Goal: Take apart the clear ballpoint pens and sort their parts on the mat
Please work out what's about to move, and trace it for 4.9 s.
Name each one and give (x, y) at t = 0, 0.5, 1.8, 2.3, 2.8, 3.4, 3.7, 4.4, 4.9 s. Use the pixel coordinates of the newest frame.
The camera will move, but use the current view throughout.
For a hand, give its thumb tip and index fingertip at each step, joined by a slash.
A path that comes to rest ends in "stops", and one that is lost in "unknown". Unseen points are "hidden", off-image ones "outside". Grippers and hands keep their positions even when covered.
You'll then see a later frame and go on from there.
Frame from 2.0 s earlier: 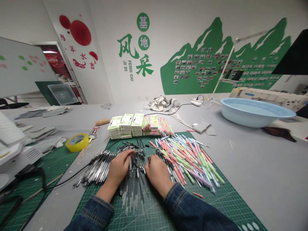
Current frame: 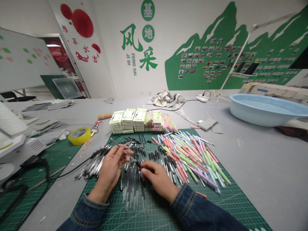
clear ballpoint pen with black grip: (140, 168) (141, 168) (148, 161) stops
thin pen ink refill: (125, 152) (133, 155) hidden hidden hidden hidden hidden hidden hidden
left hand: (124, 148)/(126, 148) (136, 158)/(140, 156) (140, 149)/(139, 144) (142, 150)/(141, 146) (144, 152)/(143, 148) (145, 153)/(147, 152) (146, 154)/(148, 152) (144, 153)/(148, 150) (145, 153)/(148, 153)
right hand: (143, 170)/(140, 172) (143, 170)/(141, 172) (150, 164)/(148, 166) (149, 166)/(147, 167) (150, 164)/(148, 166) (151, 161)/(149, 166) (149, 164)/(150, 166) (150, 161)/(147, 167) (151, 161)/(146, 169)

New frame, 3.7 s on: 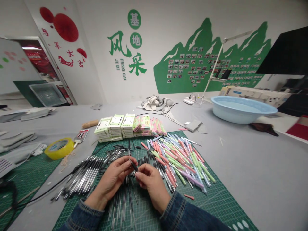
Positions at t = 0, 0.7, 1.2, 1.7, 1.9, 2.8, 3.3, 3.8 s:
clear ballpoint pen with black grip: (136, 168) (135, 168) (135, 169) (135, 171) (135, 171) (114, 162) (81, 174) (82, 174)
left hand: (131, 162)/(134, 161) (130, 161)/(134, 158) (131, 162)/(134, 161) (132, 163)/(134, 162) (132, 163)/(135, 162) (113, 154)/(117, 151) (88, 162)/(88, 161) (89, 162)/(88, 162)
right hand: (135, 173)/(137, 175) (137, 169)/(134, 177) (137, 169)/(133, 179) (137, 170)/(132, 179) (138, 170)/(132, 180) (138, 170)/(132, 174) (138, 170)/(137, 173) (138, 170)/(138, 172)

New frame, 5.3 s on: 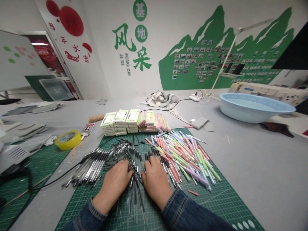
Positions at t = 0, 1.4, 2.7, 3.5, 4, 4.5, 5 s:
clear ballpoint pen with black grip: hidden (133, 173) (151, 163) (151, 162) (150, 160) (145, 160) (143, 164)
left hand: (131, 170)/(129, 172) (111, 147)/(112, 144) (115, 163)/(117, 163) (127, 146)/(128, 147) (129, 146)/(129, 147) (133, 151)/(134, 148) (134, 160)/(135, 158)
right hand: (146, 171)/(145, 169) (142, 176)/(137, 172) (149, 159)/(147, 159) (150, 158)/(146, 160) (149, 159)/(147, 161) (146, 163)/(142, 164) (143, 168)/(141, 163)

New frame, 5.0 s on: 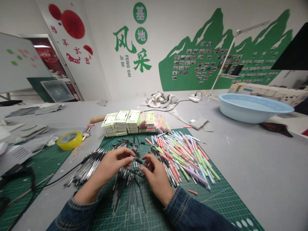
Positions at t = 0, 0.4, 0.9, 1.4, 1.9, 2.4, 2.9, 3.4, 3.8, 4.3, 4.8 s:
clear ballpoint pen with black grip: (143, 164) (137, 169) (136, 172) (136, 172) (136, 175) (132, 172) (113, 151) (87, 164) (87, 164) (88, 163) hidden
left hand: (134, 159)/(135, 157) (129, 164)/(131, 162) (128, 166)/(130, 166) (131, 164)/(131, 163) (131, 165)/(131, 166) (125, 158)/(126, 156) (113, 152)/(114, 148) (91, 156)/(92, 155) (89, 156)/(89, 155) (90, 155)/(90, 154) (135, 150)/(136, 150)
right hand: (143, 168)/(142, 162) (137, 172)/(137, 169) (135, 176)/(137, 174) (135, 173)/(137, 176) (138, 170)/(135, 182) (136, 172)/(133, 176) (137, 169)/(136, 169) (141, 167)/(140, 167) (142, 167)/(140, 167) (146, 165)/(143, 164) (150, 166)/(144, 161)

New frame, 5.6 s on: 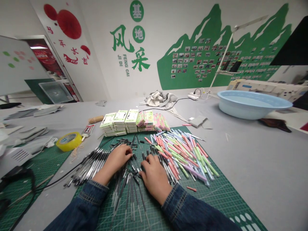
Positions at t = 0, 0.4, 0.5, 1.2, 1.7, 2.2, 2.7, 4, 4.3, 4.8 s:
clear ballpoint pen with black grip: hidden hidden hidden (145, 163) (144, 169) (144, 169) (143, 170) (144, 159) (144, 158) (142, 160)
left hand: (131, 154)/(132, 154) (132, 147)/(131, 148) (132, 147)/(132, 148) (122, 147)/(122, 148) (118, 145)/(121, 147) (121, 147)/(123, 149) (120, 147)/(121, 150) (134, 149)/(136, 149) (135, 148)/(135, 147) (134, 155)/(135, 153)
right hand: (142, 171)/(143, 168) (141, 170)/(142, 168) (142, 169)/(142, 168) (146, 168)/(145, 167) (145, 169)/(143, 170) (145, 170)/(143, 171) (144, 170)/(142, 171) (145, 161)/(144, 159) (146, 161)/(144, 159) (145, 164)/(141, 162)

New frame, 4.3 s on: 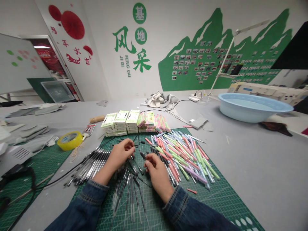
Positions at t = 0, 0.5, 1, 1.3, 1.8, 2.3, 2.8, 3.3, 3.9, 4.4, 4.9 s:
clear ballpoint pen with black grip: (145, 159) (143, 161) (138, 165) (139, 165) (139, 164) (139, 164) (138, 163) (84, 150) (87, 164) hidden hidden
left hand: (136, 149)/(136, 148) (135, 155)/(136, 153) (132, 160)/(133, 156) (133, 156)/(132, 156) (133, 155)/(136, 152) (133, 154)/(134, 153) (137, 158)/(140, 157) (90, 149)/(91, 144) (89, 156)/(90, 153) (89, 189)/(91, 185) (106, 188)/(111, 182)
right hand: (147, 162)/(145, 160) (146, 164)/(142, 162) (141, 166)/(138, 171) (141, 166)/(138, 169) (141, 165)/(138, 169) (140, 164)/(137, 170) (141, 164)/(138, 170) (143, 162)/(141, 163) (143, 164)/(141, 164) stops

